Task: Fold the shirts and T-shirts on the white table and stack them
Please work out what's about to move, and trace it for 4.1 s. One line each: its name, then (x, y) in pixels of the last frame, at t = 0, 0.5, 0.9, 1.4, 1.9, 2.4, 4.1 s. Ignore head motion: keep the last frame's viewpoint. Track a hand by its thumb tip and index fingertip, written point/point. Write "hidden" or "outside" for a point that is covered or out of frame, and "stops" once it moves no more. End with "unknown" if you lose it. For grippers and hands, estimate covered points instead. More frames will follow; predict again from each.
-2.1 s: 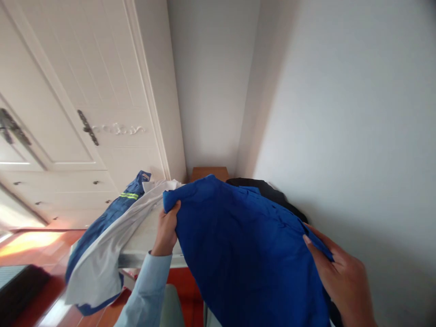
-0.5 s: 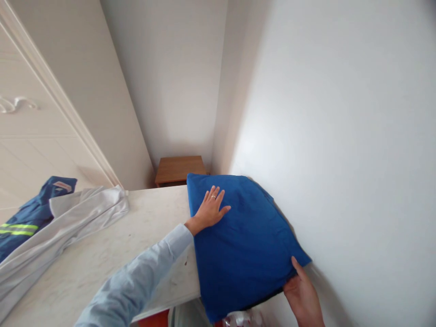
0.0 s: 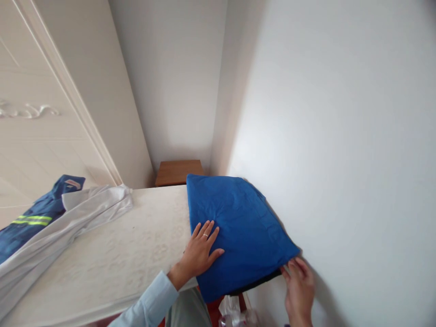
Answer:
white T-shirt with CHINA print: (63, 231) (63, 231) (63, 231) (63, 231) (63, 231) (63, 231) (144, 305)
left hand: (222, 252)/(220, 228) (222, 254)/(220, 229) (223, 255)/(220, 230) (222, 255)/(220, 230) (224, 258)/(220, 230) (189, 253)/(194, 237) outside
right hand: (289, 258)/(296, 258) (222, 196)/(223, 186) (218, 193)/(223, 186) (224, 187)/(227, 181) (229, 187)/(231, 181) unknown

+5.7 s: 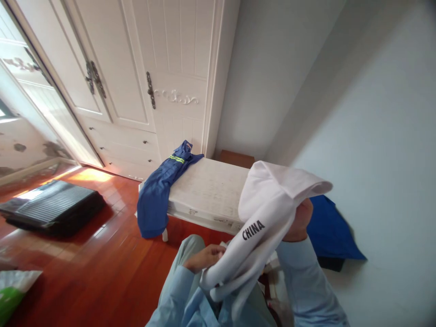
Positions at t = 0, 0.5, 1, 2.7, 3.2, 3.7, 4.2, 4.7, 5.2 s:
white T-shirt with CHINA print: (266, 218) (240, 221) (237, 194) (232, 210) (233, 204) (230, 208) (229, 206) (229, 200) (225, 201)
left hand: (229, 257)/(228, 262) (174, 194)/(173, 206) (212, 150)/(210, 146) (200, 192)/(201, 192) (199, 191)/(201, 192) (200, 189)/(194, 183) (195, 173)/(194, 177) (185, 161)/(181, 159) (206, 178)/(203, 170)
right hand: (290, 184)/(277, 184) (336, 175)/(330, 173) (295, 162)/(294, 166) unknown

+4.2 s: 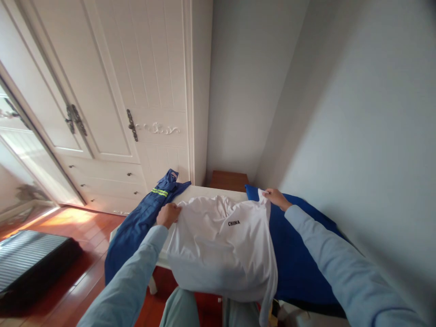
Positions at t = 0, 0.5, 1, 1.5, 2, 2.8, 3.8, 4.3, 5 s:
white T-shirt with CHINA print: (221, 243) (222, 235) (218, 235) (218, 235) (218, 235) (217, 234) (221, 234) (215, 234) (224, 237)
left hand: (179, 208)/(179, 213) (168, 196)/(165, 192) (194, 210)/(191, 200) (193, 208)/(190, 199) (207, 210)/(213, 199) (237, 231)/(234, 218) (233, 211)/(228, 205) (257, 228)/(253, 217) (215, 207)/(213, 201)
right hand: (263, 194)/(264, 197) (281, 201)/(279, 195) (235, 205)/(236, 197) (233, 210)/(235, 202) (245, 206)/(246, 198) (286, 203)/(287, 204) (259, 212)/(257, 205) (260, 222)/(257, 212) (250, 211)/(249, 204)

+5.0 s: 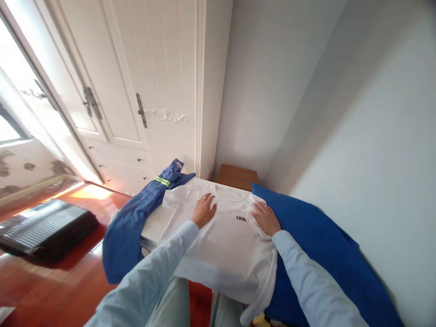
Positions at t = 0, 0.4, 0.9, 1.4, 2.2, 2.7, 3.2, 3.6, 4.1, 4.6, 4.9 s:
left hand: (215, 203)/(214, 196) (173, 187)/(171, 188) (178, 184)/(175, 184) (192, 176)/(188, 175) (200, 210)/(201, 199) (182, 222)/(186, 216) (181, 225)/(187, 220) (182, 227)/(186, 217) (184, 222)/(180, 210) (189, 225)/(184, 213) (179, 223)/(177, 212)
right hand: (254, 212)/(253, 204) (254, 212)/(253, 204) (253, 212)/(252, 205) (253, 212)/(253, 204) (254, 212)/(254, 204) (254, 213)/(254, 205) (202, 203)/(205, 198) (205, 191)/(204, 187) (188, 197)/(190, 190) (186, 196)/(190, 187) (181, 223)/(180, 214)

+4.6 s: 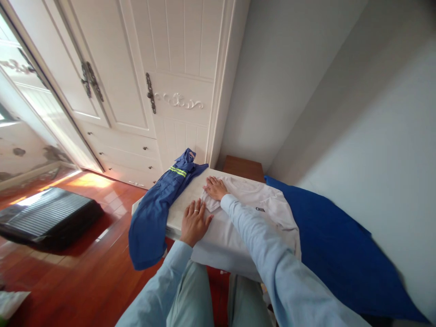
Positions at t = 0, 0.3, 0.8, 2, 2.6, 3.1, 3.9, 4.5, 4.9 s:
white T-shirt with CHINA print: (238, 223) (238, 223) (236, 219) (237, 240) (239, 242) (238, 242) (261, 276) (248, 199) (247, 204)
left hand: (212, 215)/(205, 203) (204, 213)/(200, 202) (201, 258)/(194, 246) (189, 284)/(187, 279) (189, 288)/(182, 294) unknown
right hand: (204, 186)/(206, 178) (211, 213)/(207, 204) (279, 307)/(282, 299) outside/(303, 308) unknown

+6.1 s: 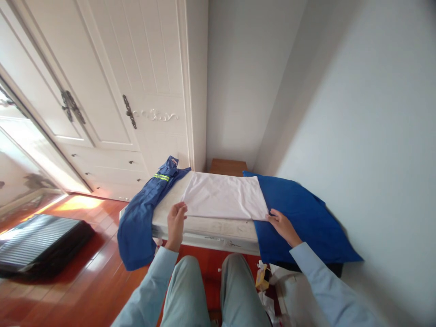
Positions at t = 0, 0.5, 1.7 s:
white T-shirt with CHINA print: (221, 197) (221, 198) (232, 198)
left hand: (189, 209)/(188, 205) (233, 222)/(239, 223) (235, 220)/(234, 220)
right hand: (266, 215)/(268, 211) (260, 206)/(268, 207) (259, 178)/(261, 174)

